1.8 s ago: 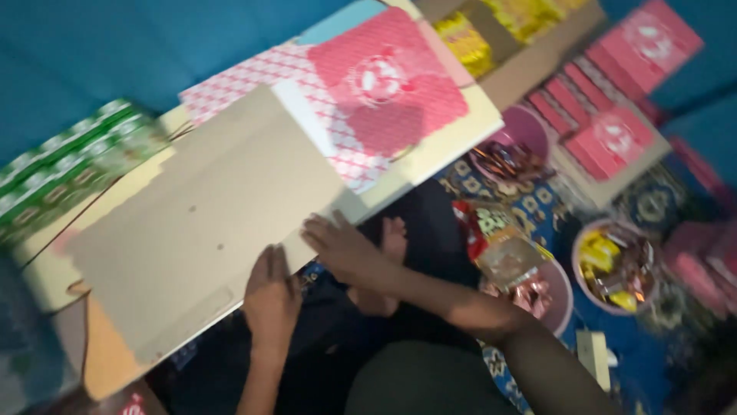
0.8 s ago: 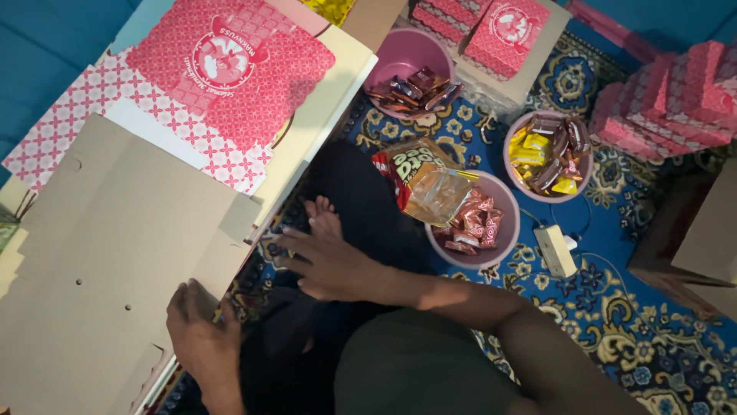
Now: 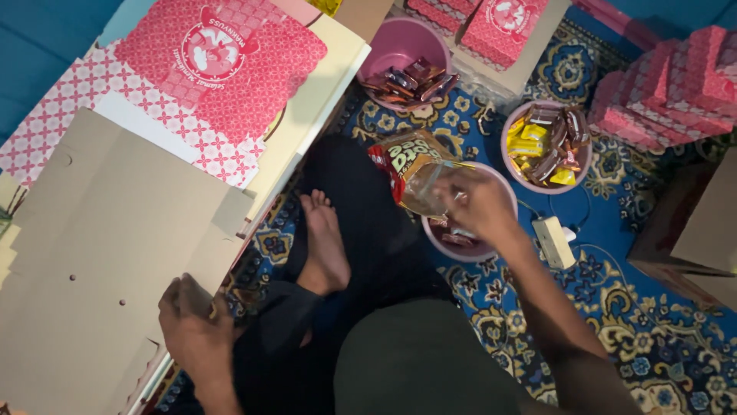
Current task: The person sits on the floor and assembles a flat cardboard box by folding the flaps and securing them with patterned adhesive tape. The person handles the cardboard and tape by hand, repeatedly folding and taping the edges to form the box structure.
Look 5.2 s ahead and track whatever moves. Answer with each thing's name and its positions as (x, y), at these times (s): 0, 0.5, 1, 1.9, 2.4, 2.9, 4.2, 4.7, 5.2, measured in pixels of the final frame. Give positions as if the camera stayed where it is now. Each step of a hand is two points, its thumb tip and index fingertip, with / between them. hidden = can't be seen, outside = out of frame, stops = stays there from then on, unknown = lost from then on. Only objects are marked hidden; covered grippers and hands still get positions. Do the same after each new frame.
left hand: (221, 296)/(185, 276) (222, 292)/(187, 273) (226, 289)/(190, 271) (219, 295)/(184, 277) (211, 306)/(171, 288) (206, 309)/(164, 295) (172, 309)/(153, 301) (170, 313)/(145, 299) (157, 310)/(123, 293)
right hand: (440, 190)/(434, 187) (406, 176)/(411, 165) (396, 171)/(400, 157) (442, 220)/(441, 208) (401, 320)/(404, 321) unknown

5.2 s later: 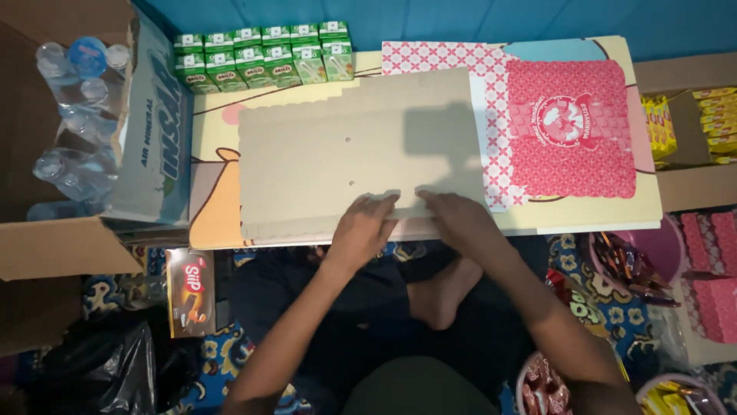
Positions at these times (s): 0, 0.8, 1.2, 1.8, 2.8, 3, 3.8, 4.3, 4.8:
left hand: (394, 223)/(396, 195) (393, 183)/(384, 143) (393, 184)/(385, 144) (392, 183)/(384, 144) (394, 183)/(385, 144) (392, 179)/(384, 145) (413, 219)/(424, 197) (413, 207)/(416, 193) (406, 212)/(419, 197)
right hand: (433, 221)/(420, 192) (436, 229)/(426, 214) (427, 211)/(427, 204) (422, 204)/(425, 196) (435, 201)/(435, 192) (446, 220)/(444, 206) (484, 215)/(472, 195) (473, 205)/(470, 194) (473, 210)/(470, 197)

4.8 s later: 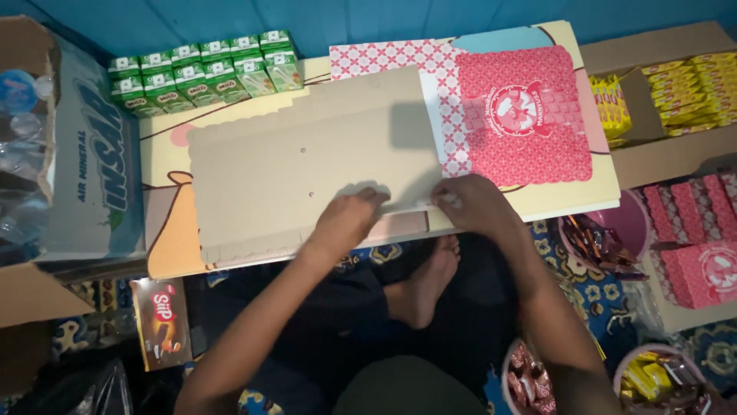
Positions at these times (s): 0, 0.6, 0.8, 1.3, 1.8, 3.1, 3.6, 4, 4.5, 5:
flat cardboard box blank with plain grey-brown side up: (319, 168) (319, 167) (318, 165) (319, 165) (318, 165) (320, 169) (322, 166) (352, 162) (380, 153) (375, 154)
left hand: (373, 214)/(384, 199) (375, 222)/(383, 196) (357, 236)/(367, 211) (345, 205)/(342, 184) (344, 232)/(348, 204) (292, 268)/(280, 231) (281, 256)/(276, 232) (300, 254)/(300, 234) (332, 237)/(333, 218) (359, 241)/(354, 213)
right hand: (440, 207)/(436, 194) (444, 208)/(437, 195) (453, 224)/(439, 203) (438, 192)/(435, 175) (449, 214)/(438, 197) (401, 233)/(386, 202) (413, 216)/(390, 202) (437, 210)/(410, 191) (466, 200)/(450, 185) (426, 232)/(420, 200)

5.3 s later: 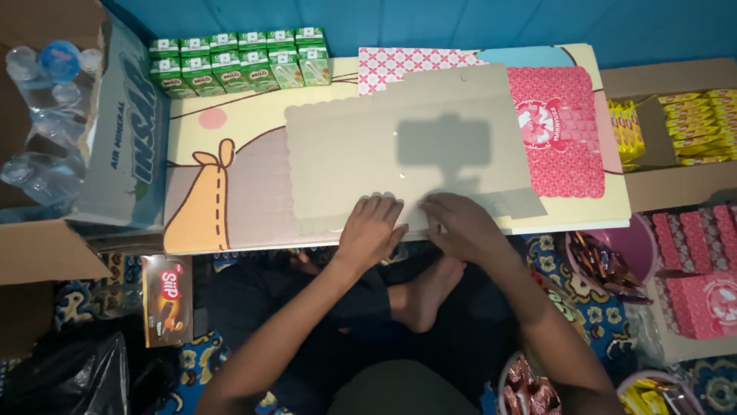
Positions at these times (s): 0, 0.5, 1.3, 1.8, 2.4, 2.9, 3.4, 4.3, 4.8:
left hand: (404, 230)/(400, 203) (403, 222)/(398, 210) (387, 180)/(376, 145) stops
right hand: (428, 231)/(421, 205) (428, 233)/(426, 203) (423, 211)/(422, 198) (413, 201)/(408, 197) (417, 226)/(412, 214) (411, 197)/(407, 189) (422, 226)/(419, 213) (424, 224)/(423, 208) (415, 196)/(415, 184)

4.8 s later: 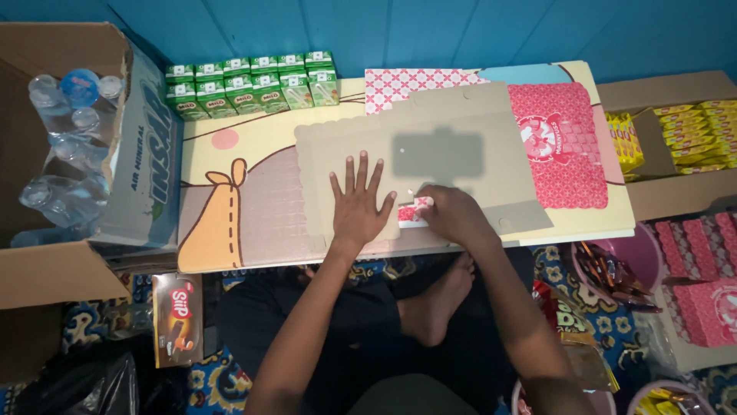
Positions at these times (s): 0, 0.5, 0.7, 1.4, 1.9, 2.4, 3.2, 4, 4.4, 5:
left hand: (393, 194)/(379, 160) (394, 194)/(380, 160) (393, 194)/(380, 160) (394, 194)/(380, 159) (395, 198)/(386, 173) (403, 225)/(401, 219) (402, 228)/(401, 220) (400, 228)/(399, 219) (399, 212)/(395, 190) (356, 246)/(349, 223)
right hand: (421, 210)/(420, 198) (421, 217)/(419, 212) (419, 213)/(415, 201) (420, 212)/(419, 209) (432, 226)/(434, 205) (437, 225)/(437, 220) (436, 226)/(436, 212) (432, 226)/(429, 212) (422, 207)/(429, 198) (418, 248)/(416, 220)

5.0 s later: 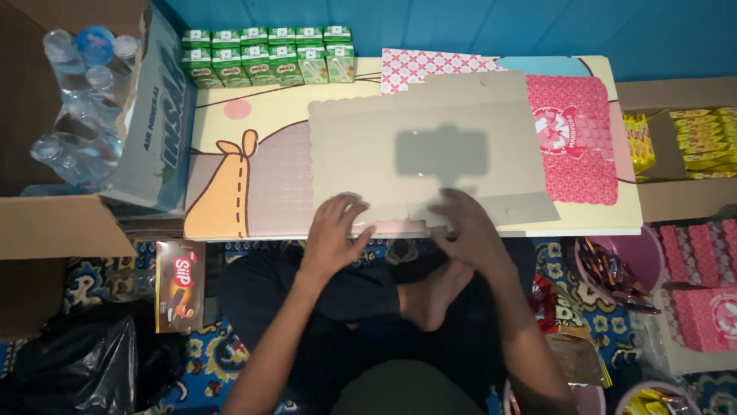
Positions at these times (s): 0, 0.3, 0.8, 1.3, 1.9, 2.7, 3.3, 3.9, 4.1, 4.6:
left hand: (371, 228)/(365, 204) (357, 228)/(349, 202) (358, 228)/(352, 205) (356, 216)/(351, 205) (350, 217)/(349, 205) (351, 216)/(349, 200) (328, 195)/(332, 167) stops
right hand: (432, 233)/(432, 205) (418, 225)/(422, 196) (405, 226)/(400, 208) (401, 214)/(400, 204) (404, 208)/(399, 199) (401, 208)/(396, 200) (387, 221)/(381, 216) (382, 219)/(377, 213) (384, 221)/(377, 213) (382, 205)/(372, 200)

